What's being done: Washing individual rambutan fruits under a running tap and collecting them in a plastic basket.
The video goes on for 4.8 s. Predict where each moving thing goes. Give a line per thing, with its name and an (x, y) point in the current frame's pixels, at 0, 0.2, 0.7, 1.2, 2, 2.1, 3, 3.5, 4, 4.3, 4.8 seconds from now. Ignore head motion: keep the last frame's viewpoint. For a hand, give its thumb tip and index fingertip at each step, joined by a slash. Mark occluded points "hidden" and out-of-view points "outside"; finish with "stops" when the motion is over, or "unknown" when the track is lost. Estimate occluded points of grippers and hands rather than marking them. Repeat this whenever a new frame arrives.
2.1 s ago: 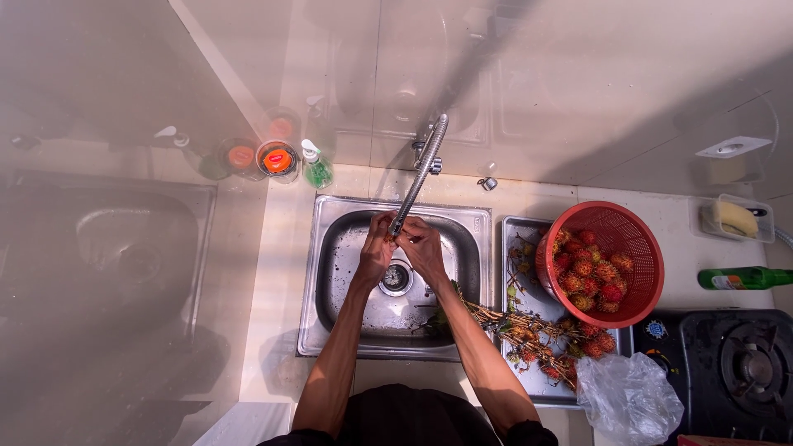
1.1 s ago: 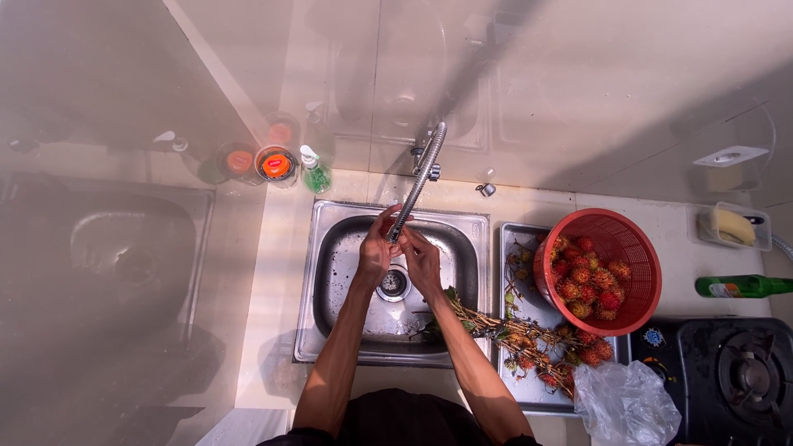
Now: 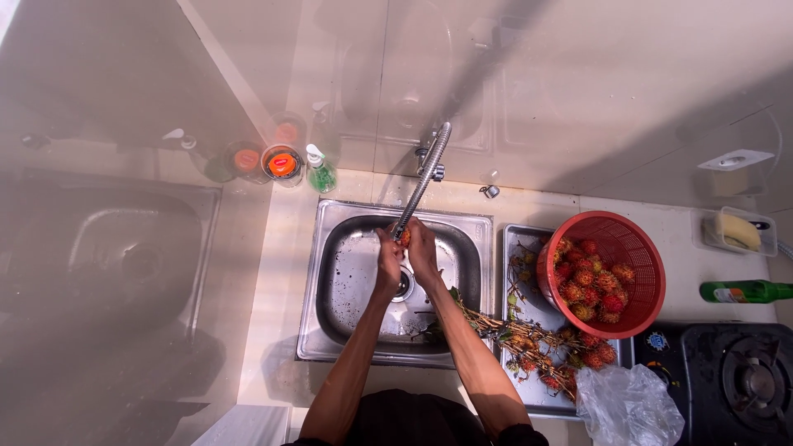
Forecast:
left hand: (396, 227)/(402, 230) (386, 220)/(394, 223) (385, 216)/(395, 218) (380, 203)/(392, 205) (390, 214)/(396, 217) (394, 216)/(395, 215) (402, 236)/(400, 210) (387, 249)/(386, 235) (381, 257)/(389, 256) (380, 256)/(386, 255) (386, 259)/(386, 255)
right hand: (408, 224)/(401, 232) (385, 225)/(387, 229) (396, 212)/(388, 219) (399, 228)/(392, 216) (413, 255)/(412, 236) (426, 250)/(426, 234) (401, 213)/(400, 205) (400, 209)/(388, 216) (396, 216)/(391, 219) (400, 217)/(393, 222) (413, 215)/(392, 228)

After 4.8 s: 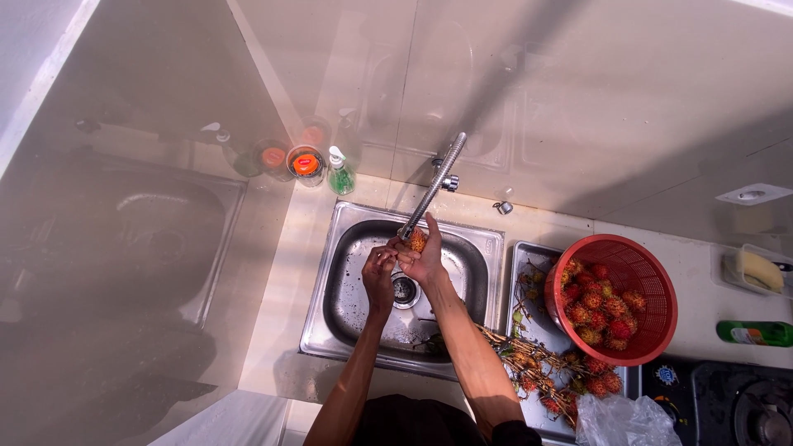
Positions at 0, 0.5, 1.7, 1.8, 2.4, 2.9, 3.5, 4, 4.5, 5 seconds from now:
orange-red rambutan: (416, 242) (417, 236) (395, 236) (397, 238) (397, 236) (402, 253) (406, 234) (399, 236) (403, 246) (476, 267)
left hand: (393, 260)/(393, 256) (397, 263)/(392, 250) (396, 282)/(382, 254) (397, 282)/(384, 254) (392, 275)/(384, 249) (393, 247)/(400, 237) (409, 222)/(411, 223) (406, 229)/(402, 216) (400, 237)/(407, 236) (386, 285)/(390, 277)
right hand: (423, 221)/(402, 232) (417, 219)/(401, 226) (392, 233)/(396, 227) (395, 236)/(401, 233) (409, 233)/(401, 225) (399, 267)/(402, 238) (411, 255)/(412, 247) (422, 244)/(420, 236) (395, 251)/(405, 224) (467, 268)/(469, 256)

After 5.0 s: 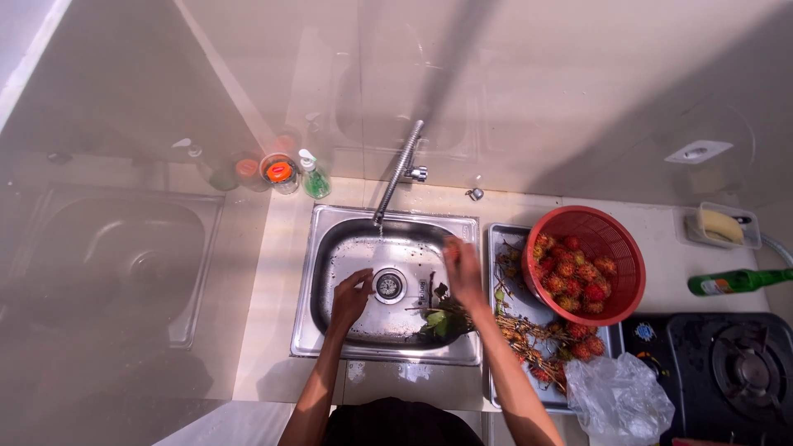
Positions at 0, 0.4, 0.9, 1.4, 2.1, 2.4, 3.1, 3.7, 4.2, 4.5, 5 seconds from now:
orange-red rambutan: (455, 250) (540, 256) stops
red rambutan: (581, 352) (581, 350) (580, 349) (582, 343) (575, 341) (581, 344) (410, 271) (401, 271) (429, 277) (390, 260) (385, 225)
left hand: (370, 277)/(374, 269) (395, 309)/(397, 300) (427, 319)/(427, 310) (426, 324)/(427, 314) (425, 328)/(423, 316) (416, 327)/(414, 316) (416, 283)/(415, 253) (402, 276)/(413, 265) (433, 282)/(433, 271) (393, 255)/(390, 248) (383, 215)/(382, 216)
right hand: (445, 250)/(445, 239) (562, 286)/(566, 268) (567, 355)/(591, 346) (569, 346)/(590, 336) (565, 338)/(584, 339) (568, 341)/(583, 339) (433, 265)/(408, 268) (419, 279)/(412, 283) (453, 282)/(448, 288) (496, 269)/(496, 277) (462, 246)/(453, 245)

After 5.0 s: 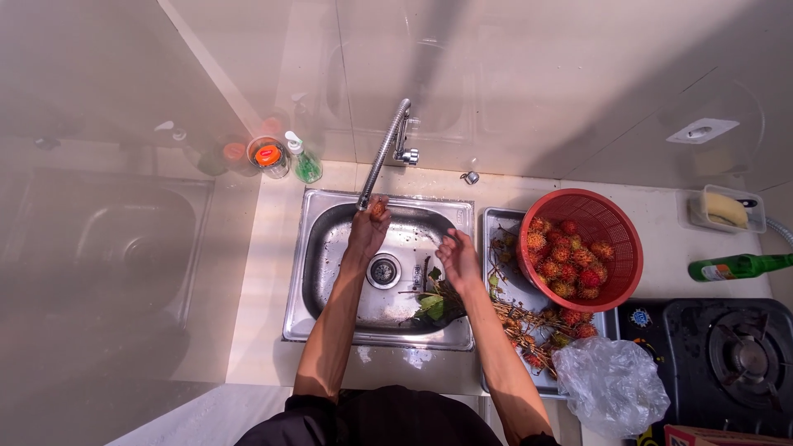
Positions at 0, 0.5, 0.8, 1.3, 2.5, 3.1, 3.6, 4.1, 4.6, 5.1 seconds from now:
red rambutan: (378, 209) (364, 218) (373, 218) stops
left hand: (377, 200)/(375, 201) (365, 202)/(371, 203) (363, 203)/(375, 202) (361, 198)/(375, 186) (361, 195)/(377, 189) (361, 202)/(378, 195) (357, 205)/(375, 198) (353, 206)/(372, 199) (362, 209)/(382, 202) (372, 204)/(392, 197)
right hand: (457, 231)/(449, 230) (368, 218)/(367, 205) (362, 217)/(365, 204) (365, 219)/(364, 214) (371, 225)/(377, 205) (364, 210)/(367, 211) (371, 200)/(371, 205) (372, 200)/(371, 212) (379, 206)/(368, 207) (380, 207)/(368, 212)

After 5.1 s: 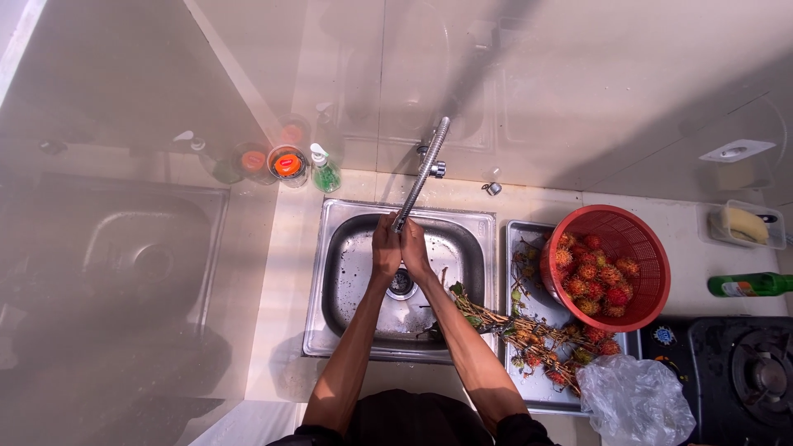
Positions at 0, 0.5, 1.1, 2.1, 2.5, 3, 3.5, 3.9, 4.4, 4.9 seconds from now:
left hand: (396, 221)/(416, 212) (403, 212)/(423, 205) (394, 213)/(408, 202) (390, 216)/(401, 215) (390, 218)/(401, 220) (392, 219)/(403, 227) (396, 213)/(406, 225) (379, 198)/(393, 205) (391, 209)/(399, 224) (404, 234)/(405, 217)
right hand: (403, 223)/(390, 227) (407, 221)/(396, 217) (398, 230)/(395, 218) (405, 219)/(396, 219) (405, 219)/(393, 226) (399, 225)/(386, 236) (403, 229)/(397, 226) (416, 238)/(408, 238) (427, 226)/(415, 228) (402, 237)/(405, 213)

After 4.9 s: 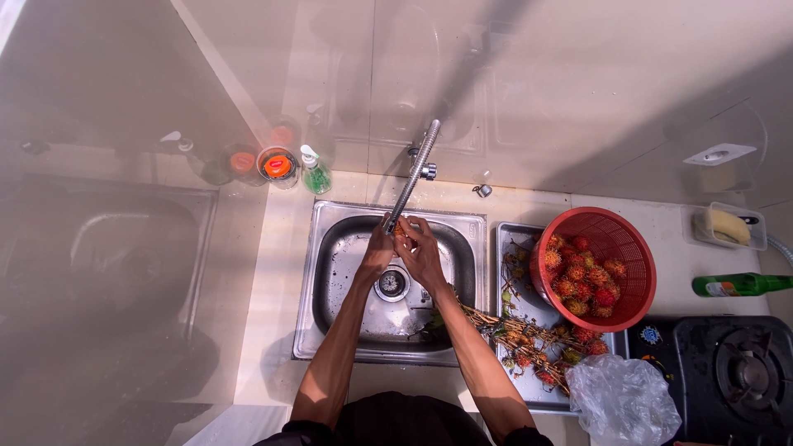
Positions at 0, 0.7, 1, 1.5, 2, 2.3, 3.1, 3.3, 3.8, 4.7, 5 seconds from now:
left hand: (399, 236)/(400, 219) (390, 229)/(390, 222) (391, 219)/(394, 207) (381, 208)/(385, 221) (383, 210)/(396, 224) (394, 231)/(394, 213) (388, 228)/(389, 227) (393, 236)/(401, 224) (401, 234)/(414, 227) (399, 242)/(410, 243) (398, 239)/(409, 243)
right hand: (397, 239)/(399, 215) (397, 232)/(395, 242) (390, 233)/(388, 215) (392, 250)/(428, 210) (415, 229)/(410, 210) (402, 231)/(399, 215) (398, 233)/(396, 233) (411, 222)/(396, 243) (400, 230)/(388, 230) (411, 218)/(403, 228) (412, 217)/(402, 226)

